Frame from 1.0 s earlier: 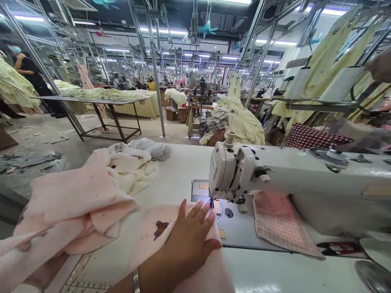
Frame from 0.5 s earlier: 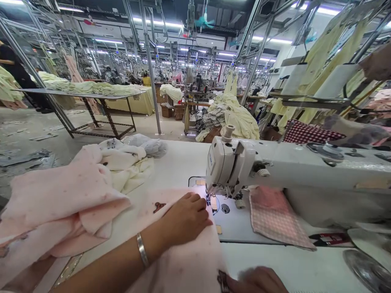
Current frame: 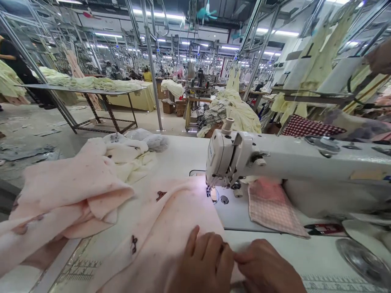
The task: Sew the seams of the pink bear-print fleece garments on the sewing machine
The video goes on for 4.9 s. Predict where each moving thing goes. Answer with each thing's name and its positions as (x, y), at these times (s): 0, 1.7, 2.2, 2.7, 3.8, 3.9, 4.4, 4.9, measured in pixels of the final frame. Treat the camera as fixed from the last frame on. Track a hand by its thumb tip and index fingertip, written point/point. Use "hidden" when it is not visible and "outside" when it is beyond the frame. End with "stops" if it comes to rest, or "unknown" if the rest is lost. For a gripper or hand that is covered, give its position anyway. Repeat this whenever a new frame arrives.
pink bear-print fleece garment: (144, 224) (129, 225) (116, 235) (45, 253) (117, 212) (119, 212) (122, 216) (129, 212)
left hand: (225, 256)/(229, 260) (213, 246)/(215, 238) (203, 190)/(204, 192) unknown

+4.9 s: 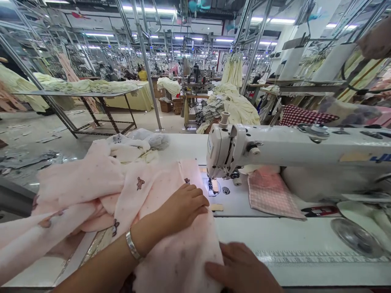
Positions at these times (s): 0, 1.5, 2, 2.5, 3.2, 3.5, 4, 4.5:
pink bear-print fleece garment: (137, 205) (145, 197) (140, 182) (129, 196) (133, 205) (142, 203) (142, 202) (145, 199)
left hand: (206, 205)/(207, 207) (209, 201)/(213, 192) (205, 178)/(203, 174) (180, 193)/(183, 184) (195, 213)/(196, 209) (205, 204)/(203, 208) (200, 221)/(202, 212) (204, 198)/(206, 203)
right hand: (217, 274)/(206, 266) (223, 226)/(212, 227) unknown

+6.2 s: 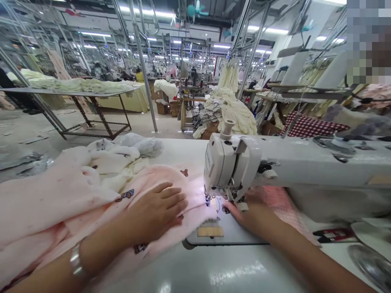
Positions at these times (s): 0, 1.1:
pink bear-print fleece garment: (119, 210) (130, 226)
left hand: (186, 226)/(193, 214) (211, 233)/(211, 215)

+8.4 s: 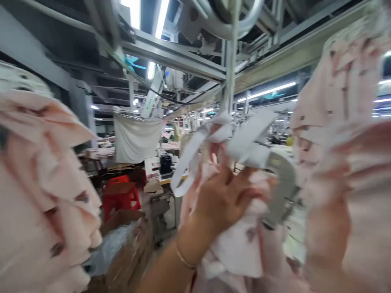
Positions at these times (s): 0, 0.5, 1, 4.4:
pink bear-print fleece garment: (235, 236) outside outside outside
left hand: (249, 190)/(246, 166) outside unknown

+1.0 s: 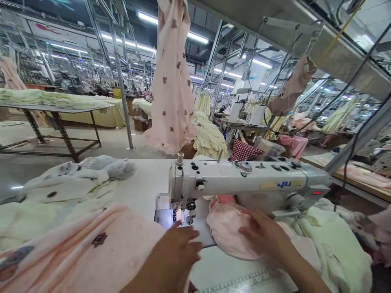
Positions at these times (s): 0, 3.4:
pink bear-print fleece garment: (98, 252) (88, 274)
rounded pink fleece pocket piece: (232, 226) (163, 262)
left hand: (195, 252)/(204, 244) (179, 267)/(177, 248)
right hand: (245, 225)/(242, 214) outside

